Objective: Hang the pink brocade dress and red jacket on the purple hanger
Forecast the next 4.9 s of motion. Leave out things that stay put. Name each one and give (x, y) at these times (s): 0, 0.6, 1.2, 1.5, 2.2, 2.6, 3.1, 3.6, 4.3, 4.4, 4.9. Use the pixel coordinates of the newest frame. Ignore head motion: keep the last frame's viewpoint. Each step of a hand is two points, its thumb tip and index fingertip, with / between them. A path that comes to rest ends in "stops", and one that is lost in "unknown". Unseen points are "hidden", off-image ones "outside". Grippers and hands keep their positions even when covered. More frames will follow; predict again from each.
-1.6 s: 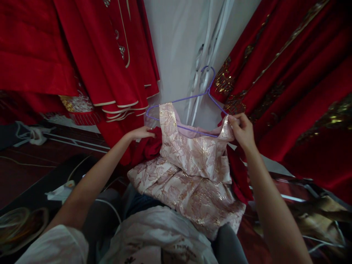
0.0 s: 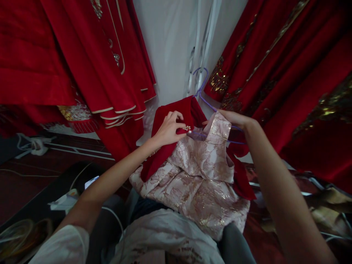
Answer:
red jacket with flower clasps: (186, 117) (196, 115) (196, 115) (196, 115) (208, 128) (200, 138) (199, 143) (197, 143) (197, 143) (197, 143) (195, 139)
left hand: (186, 133)/(183, 132) (181, 119)/(178, 118) (182, 120)/(180, 117) (181, 119)/(178, 117) (181, 121)/(179, 119) (186, 132)/(186, 128) (189, 132)/(186, 127) (189, 133)/(189, 129) (194, 133)/(193, 132) (194, 133)/(193, 132) (191, 134)/(194, 133)
right hand: (210, 112)/(209, 121) (241, 115)/(241, 108) unknown

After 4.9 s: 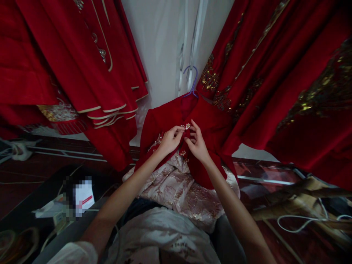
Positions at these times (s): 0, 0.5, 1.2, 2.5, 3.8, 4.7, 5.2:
left hand: (182, 132)/(186, 130) (188, 148)/(185, 144) (163, 139)/(159, 134) (166, 138)/(165, 135) (162, 133)/(163, 134) (165, 163)/(157, 142) (164, 164)/(167, 159)
right hand: (186, 138)/(192, 121) (202, 138)/(198, 131) (178, 148)/(182, 143) (170, 135)/(168, 134) (168, 137)/(169, 134) (181, 147)/(178, 146) (179, 159)/(180, 155)

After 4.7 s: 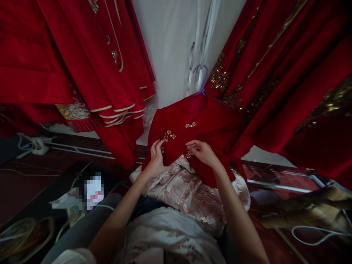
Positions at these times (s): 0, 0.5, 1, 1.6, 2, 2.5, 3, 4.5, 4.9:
left hand: (172, 163)/(165, 141) (172, 164)/(175, 159) (179, 170)/(180, 168) (171, 159)/(171, 158) (173, 159)/(171, 155) (171, 160)/(171, 157) (169, 160)/(170, 157) (169, 137)/(170, 131) (171, 135)/(171, 137)
right hand: (189, 147)/(186, 146) (186, 160)/(187, 156) (185, 164)/(185, 159) (177, 159)/(175, 155) (175, 156)/(173, 153) (176, 156)/(173, 154) (186, 150)/(184, 149) (178, 160)/(178, 157) (178, 160)/(178, 157)

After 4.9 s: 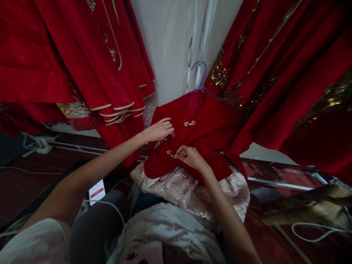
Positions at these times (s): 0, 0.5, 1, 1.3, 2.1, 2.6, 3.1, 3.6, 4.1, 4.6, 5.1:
pink brocade dress: (186, 189) (186, 189) (186, 189) (186, 189) (186, 189) (186, 189) (191, 169) (192, 168) (192, 172) (193, 175) (193, 176)
red jacket with flower clasps: (193, 136) (193, 137) (195, 135) (188, 136) (194, 110) (195, 117) (207, 129) stops
left hand: (170, 133)/(170, 134) (192, 125)/(192, 123) (191, 126)/(193, 127) (185, 118)/(187, 109) (162, 111)/(162, 112) (159, 116)/(159, 120) (153, 96)/(165, 103) (154, 108)/(154, 115) (183, 126)/(182, 126) (199, 139)/(195, 138) (196, 140)/(192, 139)
right hand: (177, 157)/(177, 154) (182, 163)/(182, 159) (185, 153)/(184, 152) (190, 112)/(191, 108) (227, 109)/(232, 108) (237, 100)/(238, 114) (229, 114)/(229, 111) (247, 118)/(244, 120) (237, 129)/(235, 130) (250, 131)/(247, 134) (262, 130)/(257, 131)

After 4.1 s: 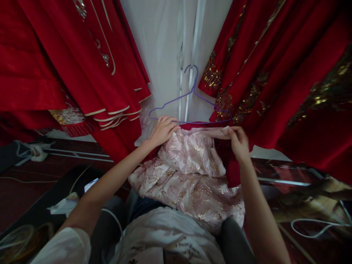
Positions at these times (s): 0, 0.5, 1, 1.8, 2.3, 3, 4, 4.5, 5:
red jacket with flower clasps: (201, 126) (201, 126) (201, 126) (201, 126) (201, 126) (201, 126) (146, 150) (141, 139) (167, 135)
left hand: (178, 129)/(177, 129) (194, 141)/(191, 140) (191, 141)/(187, 141) (190, 142)/(187, 142) (180, 116)/(180, 123) (142, 117)/(145, 122) (156, 135)/(156, 133) (147, 118)/(148, 119) (181, 104)/(181, 104)
right hand: (231, 130)/(229, 131) (244, 131)/(241, 134) (254, 130)/(250, 131) (251, 123)/(246, 123) (226, 112)/(226, 112) (226, 111)/(226, 112) (224, 111)/(225, 115) (223, 110)/(225, 116) (220, 113)/(222, 117)

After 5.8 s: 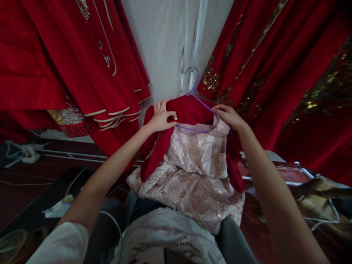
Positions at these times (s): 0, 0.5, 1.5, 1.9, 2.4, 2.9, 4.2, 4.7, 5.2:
pink brocade dress: (191, 176) (184, 180) stops
red jacket with flower clasps: (190, 113) (193, 114) (195, 122) (196, 141) (197, 142) (195, 142) (194, 141) (191, 136) (185, 137)
left hand: (175, 123)/(174, 120) (175, 120)/(174, 118) (174, 122)/(173, 119) (185, 131)/(186, 128) (187, 130)/(183, 125) (187, 131)/(188, 128) (191, 132)/(191, 130) (186, 133)/(188, 136) (176, 144)/(177, 145)
right hand: (213, 110)/(211, 111) (247, 114)/(242, 107) (195, 143)/(192, 132) (198, 139)/(192, 124) (194, 130)/(197, 128) (191, 128)/(191, 125) (191, 130)/(191, 124) (199, 144)/(197, 132) (184, 151)/(186, 142)

